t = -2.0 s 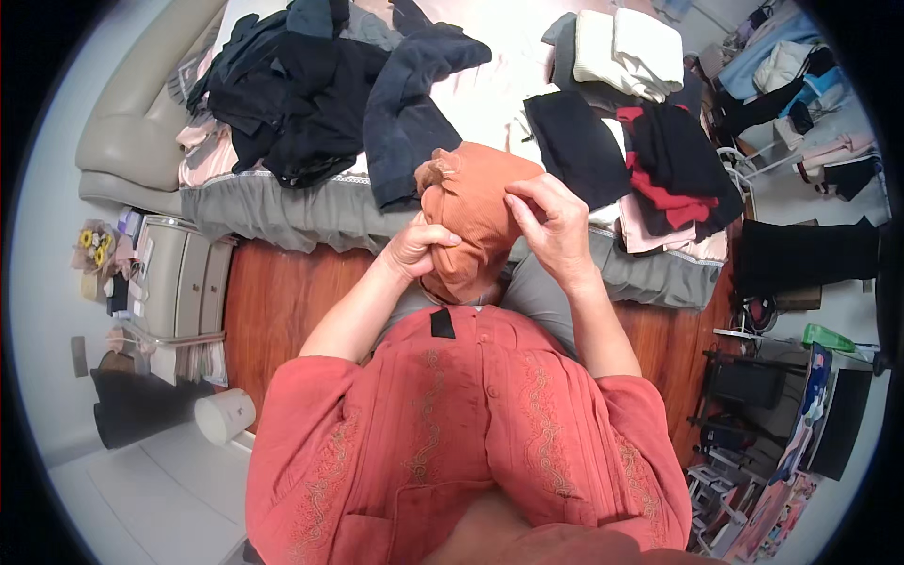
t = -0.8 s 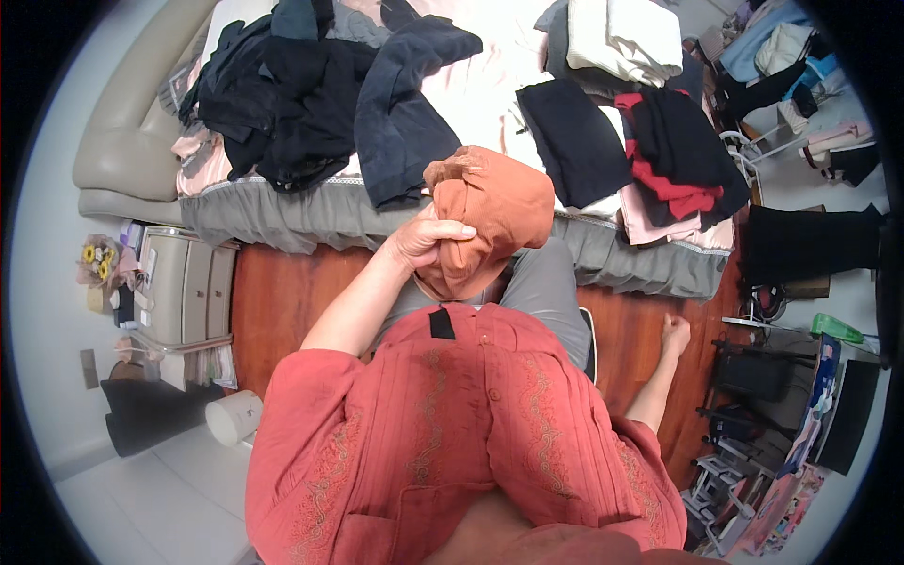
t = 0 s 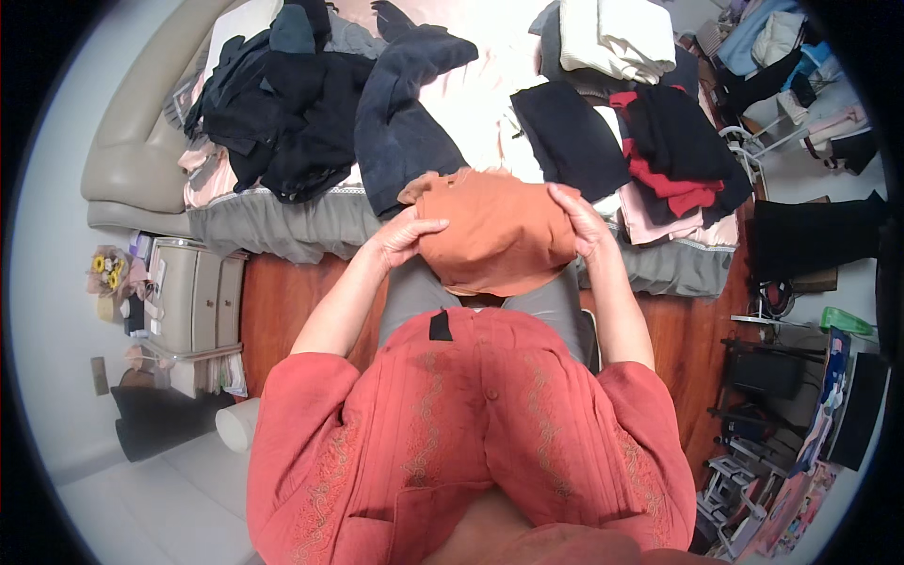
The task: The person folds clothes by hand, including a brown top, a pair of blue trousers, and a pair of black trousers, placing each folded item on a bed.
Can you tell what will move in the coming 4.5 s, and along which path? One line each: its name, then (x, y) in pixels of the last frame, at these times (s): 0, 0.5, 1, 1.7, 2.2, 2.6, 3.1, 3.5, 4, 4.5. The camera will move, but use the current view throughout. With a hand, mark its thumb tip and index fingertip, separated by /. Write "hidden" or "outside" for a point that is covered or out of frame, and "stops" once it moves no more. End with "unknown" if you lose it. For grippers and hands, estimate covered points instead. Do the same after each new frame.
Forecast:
orange-brown ruffled top: (493, 230) (507, 156) (500, 164) (482, 213) (466, 152) (469, 139) (457, 133) (461, 139) (459, 133) (468, 137)
left hand: (447, 216)/(454, 198) (426, 126)/(437, 111) (413, 107)/(422, 99) (386, 151)/(397, 158) (404, 164)/(388, 159) (451, 194)/(442, 190) (466, 147)/(475, 158) (492, 133)/(513, 158) (513, 177)/(510, 176) (516, 181)/(519, 177)
right hand: (550, 189)/(538, 184) (616, 158)/(611, 148) (617, 135)/(598, 125) (589, 150)/(568, 147) (553, 181)/(553, 182) (487, 178)/(474, 161) (519, 144)/(515, 140) (531, 129)/(529, 125) (521, 140)/(528, 123) (510, 151)/(516, 149)

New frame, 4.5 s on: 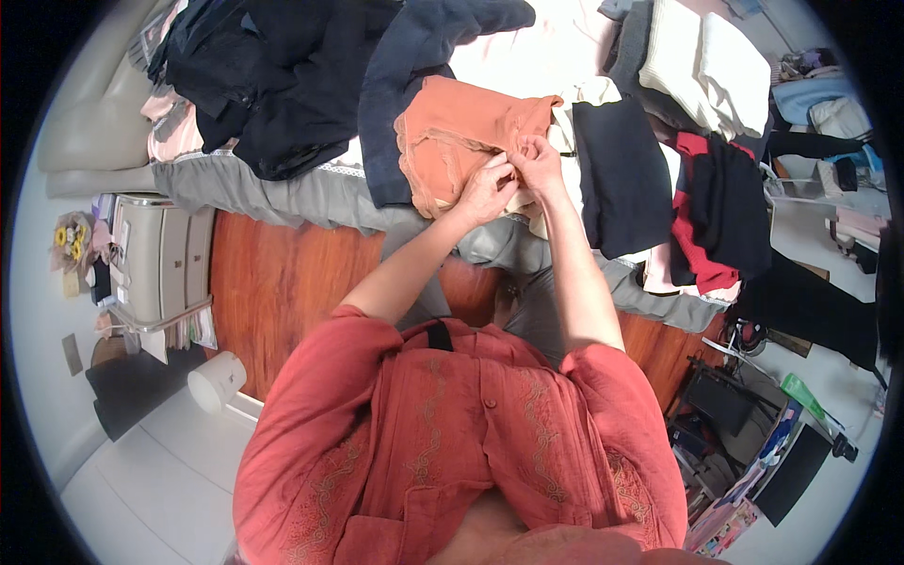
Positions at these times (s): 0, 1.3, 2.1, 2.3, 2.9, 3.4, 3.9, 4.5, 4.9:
orange-brown ruffled top: (465, 137) (483, 155) (495, 148) (493, 148) (488, 150) (488, 151) (483, 153) (484, 163) (477, 166)
left hand: (513, 181)/(517, 176) (462, 119)/(475, 98) (469, 150)/(470, 110) (467, 140)/(470, 117) (447, 121)/(453, 114) (445, 147)/(449, 140) (438, 151)/(441, 142) (422, 205)/(430, 189) (403, 205)/(408, 190)
right hand: (507, 150)/(513, 148) (541, 109)/(534, 103) (538, 135)/(554, 121) (533, 125)/(557, 114) (541, 133)/(545, 127) (534, 139)/(531, 135) (518, 162)/(523, 162) (542, 194)/(535, 189) (536, 196)/(534, 195)

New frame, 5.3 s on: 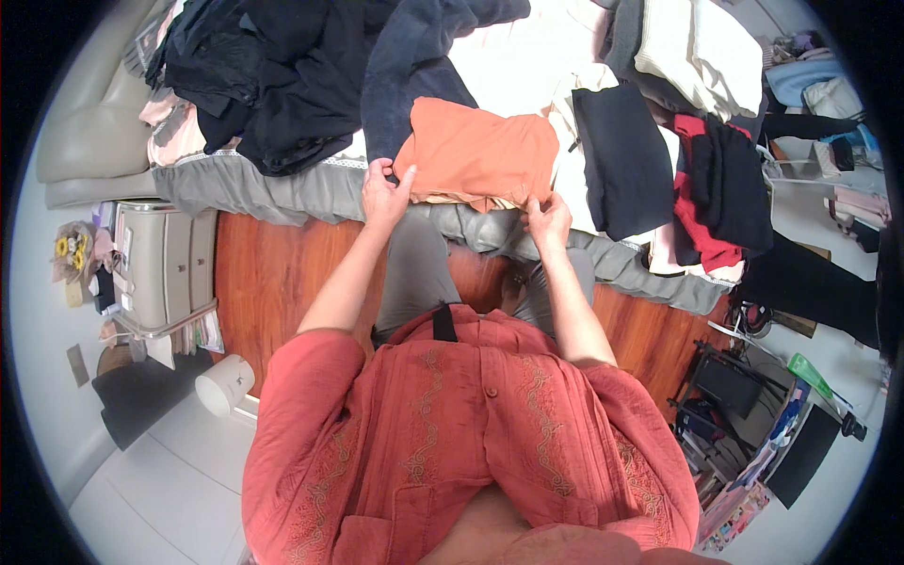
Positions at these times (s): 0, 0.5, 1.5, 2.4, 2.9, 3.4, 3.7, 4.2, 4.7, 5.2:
orange-brown ruffled top: (475, 154) (470, 156) (466, 167) (626, 155) (637, 150) stops
dark blue garment with pale seams: (405, 65) (405, 65) (405, 65) (405, 65) (405, 65) (406, 73) (432, 76) (484, 119) (496, 143) (486, 150)
left hand: (415, 175)/(395, 166) (420, 176)/(408, 171) (415, 164)/(401, 142) (577, 94)/(560, 62) (518, 144)/(513, 112) (371, 134)/(346, 116) (414, 125)/(405, 123) (496, 229)/(486, 226) (468, 250)/(460, 208) (464, 241)/(465, 227)
right hand: (530, 198)/(537, 200) (509, 184)/(506, 196) (500, 179)/(506, 173) (627, 213)/(636, 207) (656, 181)/(680, 170) (598, 210)/(614, 193) (537, 234)/(542, 217) (477, 272)/(495, 231) (541, 213)/(522, 192) (497, 247)/(487, 233)

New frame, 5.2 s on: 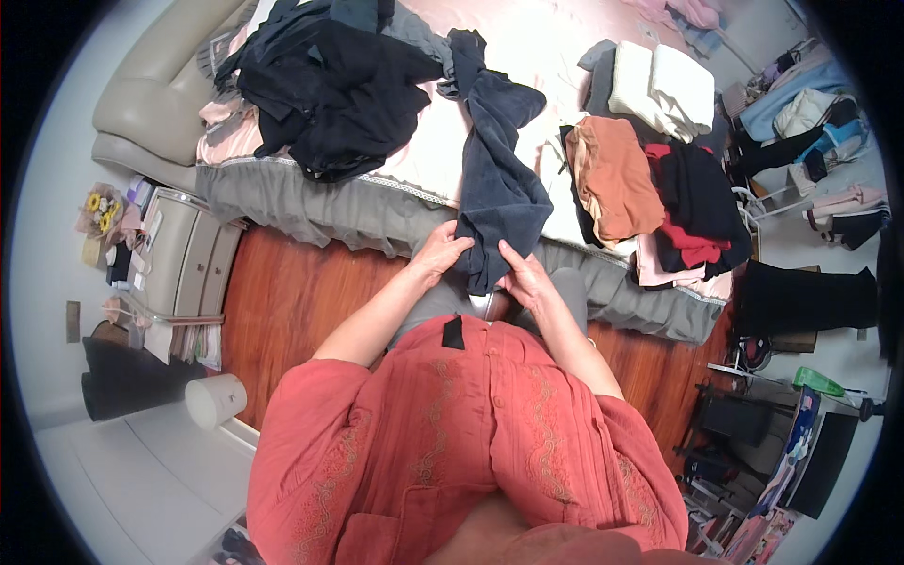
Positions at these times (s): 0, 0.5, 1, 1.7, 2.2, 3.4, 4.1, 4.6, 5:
dark blue garment with pale seams: (496, 169) (492, 168) (483, 163) (481, 159) (471, 163) (448, 182) (467, 219) (454, 211) (433, 226)
left hand: (476, 235)/(477, 229) (468, 241)/(464, 238) (471, 244)/(474, 242) (479, 244)/(473, 249) (439, 218)/(442, 212) (367, 199)/(378, 199) (423, 226)/(428, 192) (414, 170)/(423, 171) (458, 287)/(462, 281)
right hand: (503, 240)/(495, 237) (492, 254)/(486, 253) (498, 245)/(504, 247) (487, 256)/(515, 231) (489, 247)/(482, 242) (447, 286)/(460, 285) (500, 261)/(474, 243) (510, 274)/(485, 251) (501, 287)/(485, 277)

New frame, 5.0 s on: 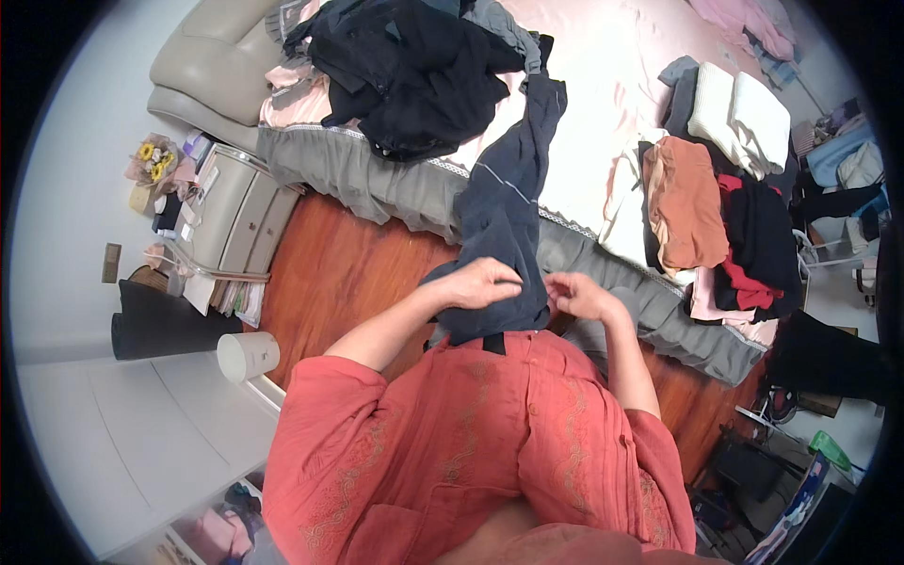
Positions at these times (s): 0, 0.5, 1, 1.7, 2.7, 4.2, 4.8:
dark blue garment with pale seams: (500, 223) (504, 224) (499, 234) (545, 237) (570, 324) (560, 273) (555, 305)
left hand: (516, 290)/(520, 284) (498, 239)/(501, 241) (469, 186)/(480, 196) (492, 237)/(529, 199) (576, 308)/(580, 308) (464, 207)/(474, 207) (494, 265)/(513, 238)
right hand: (557, 295)/(542, 282) (518, 251)/(533, 238) (518, 259)/(524, 242) (620, 203)/(600, 190) (654, 356)/(663, 355) (646, 376)/(649, 360) (624, 393)/(622, 378)

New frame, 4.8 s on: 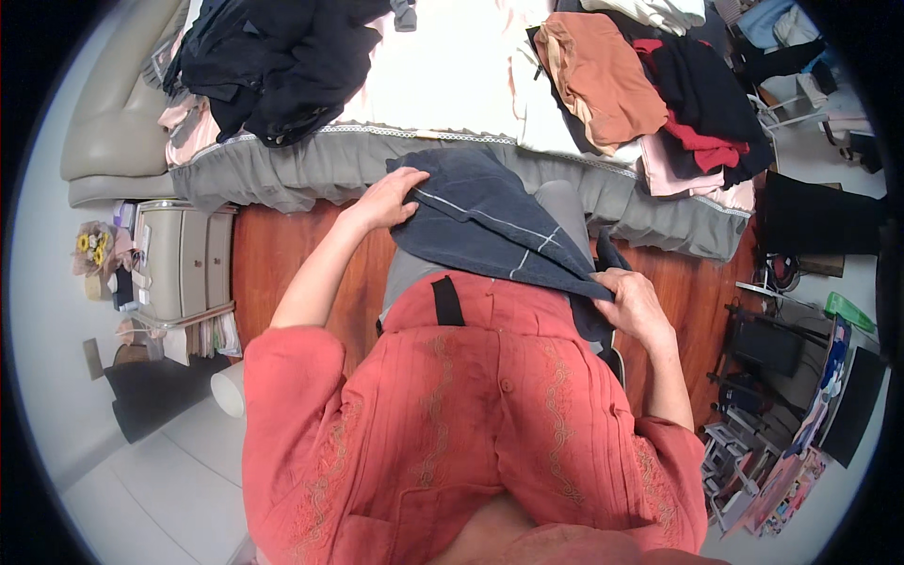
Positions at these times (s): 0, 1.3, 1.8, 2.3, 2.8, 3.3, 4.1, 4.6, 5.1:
dark blue garment with pale seams: (487, 223) (499, 224) (498, 200) (437, 243) (402, 65) outside (445, 149) outside outside
left hand: (414, 205)/(425, 171) (402, 212)/(414, 197) (402, 140)/(402, 127) (289, 226)/(274, 202) (238, 47)/(239, 33) (200, 12)/outside (329, 207)/(345, 185) unknown
right hand: (596, 297)/(589, 281) (612, 310)/(611, 291) (651, 271)/(644, 256) (658, 277)/(654, 262) (683, 120)/(675, 106) (723, 43)/(711, 15) (655, 178)/(664, 174) (786, 87)/(786, 78) unknown

